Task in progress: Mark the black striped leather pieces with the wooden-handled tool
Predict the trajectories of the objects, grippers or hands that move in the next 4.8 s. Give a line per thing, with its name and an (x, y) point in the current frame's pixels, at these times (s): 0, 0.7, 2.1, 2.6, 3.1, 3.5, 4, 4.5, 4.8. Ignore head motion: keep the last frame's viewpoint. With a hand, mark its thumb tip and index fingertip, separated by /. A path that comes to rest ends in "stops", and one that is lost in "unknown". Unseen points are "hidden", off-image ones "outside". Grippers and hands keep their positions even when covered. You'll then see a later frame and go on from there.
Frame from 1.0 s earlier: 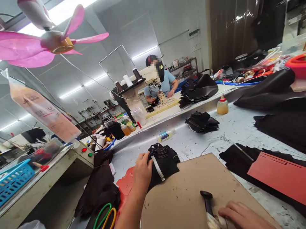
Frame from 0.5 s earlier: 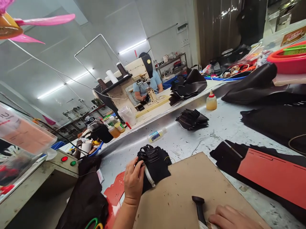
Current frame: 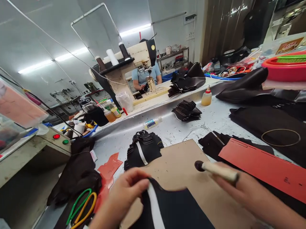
small hammer with wrapped wooden handle: (216, 170) (198, 187) (198, 185) (192, 188) (194, 186) (192, 191) stops
black leather piece with white stripe: (161, 174) (196, 221) (196, 222) (194, 221) (193, 216) (195, 220) (194, 221) (195, 220) (195, 222)
right hand: (213, 178)/(204, 172) (197, 192)/(196, 196) (193, 187)/(186, 187) (191, 190)/(188, 191) (192, 190)/(190, 193) (193, 191)/(187, 191) (192, 193)/(187, 193) (193, 193)/(185, 189) (191, 194)/(186, 194)

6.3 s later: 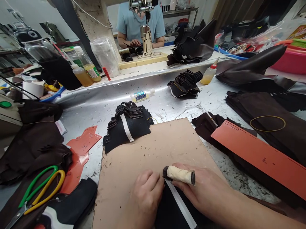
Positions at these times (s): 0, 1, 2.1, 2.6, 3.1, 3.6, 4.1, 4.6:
small hammer with wrapped wooden handle: (179, 174) (175, 176) (200, 195) (196, 192) (193, 192) (193, 184) (189, 179) (182, 172)
black leather piece with white stripe: (179, 205) (178, 201) (173, 196) (173, 202) (176, 204) (174, 203) (177, 204) (176, 204)
left hand: (162, 183)/(166, 182) (157, 184)/(157, 193) (165, 178)/(168, 176) (168, 177)/(172, 179) (168, 179)/(170, 182) (166, 180)/(172, 178) (166, 179)/(170, 178) (167, 182)/(172, 181)
right hand: (177, 177)/(172, 180) (173, 176)/(168, 179) (193, 200)/(185, 193) (191, 193)/(184, 189) (195, 200)/(187, 193) (190, 190)/(186, 191) (186, 184)/(180, 182) (181, 175)/(177, 179)

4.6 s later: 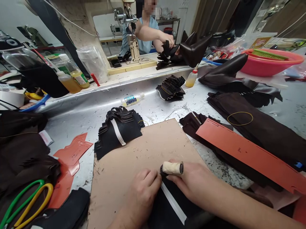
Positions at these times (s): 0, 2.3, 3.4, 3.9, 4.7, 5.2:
small hammer with wrapped wooden handle: (172, 169) (181, 165) (208, 156) (171, 165) (170, 164) (168, 164)
black leather piece with white stripe: (172, 203) (55, 221) stops
black leather piece with white stripe: (119, 134) (121, 138) (168, 194) (170, 199) stops
left hand: (159, 180)/(164, 178) (108, 126)/(111, 123) (151, 174)/(155, 175) (152, 170)/(155, 173) (152, 168)/(155, 173) (152, 178)/(157, 171)
right hand: (170, 172)/(168, 175) (176, 168)/(168, 167) (189, 163)/(183, 164) (168, 169)/(166, 173) (166, 168)/(165, 170) (164, 167)/(164, 171)

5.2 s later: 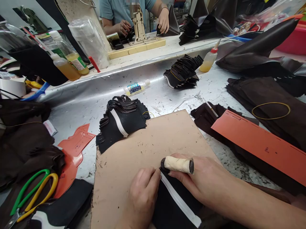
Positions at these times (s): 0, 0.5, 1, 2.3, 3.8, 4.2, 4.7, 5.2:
small hammer with wrapped wooden handle: (177, 164) (170, 167) (172, 164) (171, 166) (174, 177) (172, 172) (169, 177) (181, 170)
black leather piece with white stripe: (178, 200) (180, 201) (181, 200) (182, 201) (184, 206) stops
left hand: (157, 177)/(163, 170) (157, 177)/(163, 173) (154, 178)/(160, 171) (156, 184)/(161, 176) (154, 190)/(160, 180) (152, 184)/(158, 180) (155, 190)/(159, 185) (153, 187)/(154, 192)
right hand: (172, 168)/(172, 172) (170, 167)/(168, 171) (169, 167)/(166, 168) (167, 170)/(165, 173) (167, 177)/(166, 181) (166, 176)/(165, 180) (165, 179)/(166, 185) (161, 178)/(160, 182)

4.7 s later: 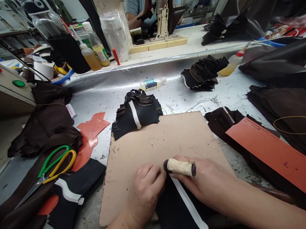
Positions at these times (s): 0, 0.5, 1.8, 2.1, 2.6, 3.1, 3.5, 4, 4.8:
small hammer with wrapped wooden handle: (180, 167) (195, 162) (206, 143) (205, 143) (204, 144) (223, 139) (189, 164) (188, 169) (190, 164)
black leather piece with white stripe: (184, 201) (183, 199) (71, 188) stops
black leather piece with white stripe: (136, 116) (136, 116) (136, 116) (137, 117) (137, 118) (177, 187) (173, 189) stops
left hand: (164, 177)/(168, 174) (162, 174)/(163, 179) (119, 113)/(119, 105) (128, 107)/(128, 99) (126, 109)/(126, 112) (164, 163)/(167, 164) (159, 160)/(163, 162) (158, 158)/(161, 163) (161, 160)/(167, 158)
right hand: (176, 168)/(176, 173) (174, 166)/(171, 170) (194, 147)/(190, 141) (193, 146)/(189, 141) (194, 145)/(191, 143) (203, 144)/(193, 140) (183, 168)/(178, 169) (182, 170)/(179, 171) (183, 169)/(180, 170)

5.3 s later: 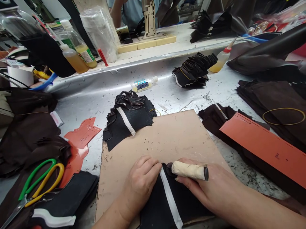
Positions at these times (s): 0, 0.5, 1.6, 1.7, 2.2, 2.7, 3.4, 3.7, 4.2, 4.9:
small hammer with wrapped wooden handle: (187, 170) (179, 158) (180, 163) (174, 162) stops
left hand: (159, 169)/(165, 166) (160, 174)/(166, 167) (160, 176)/(165, 169) (159, 174)/(163, 168) (156, 173)/(161, 170) (155, 175)/(161, 171) (152, 171)/(157, 177) (150, 168)/(156, 174) (151, 168)/(157, 174) (153, 177)/(160, 174)
right hand: (180, 175)/(177, 177) (172, 162)/(172, 168) (171, 163)/(168, 167) (170, 164)/(168, 168) (169, 163)/(167, 166) (169, 165)/(168, 170) (168, 166)/(167, 170) (169, 167)/(166, 169) (168, 165)/(167, 169) (167, 165)/(166, 167)

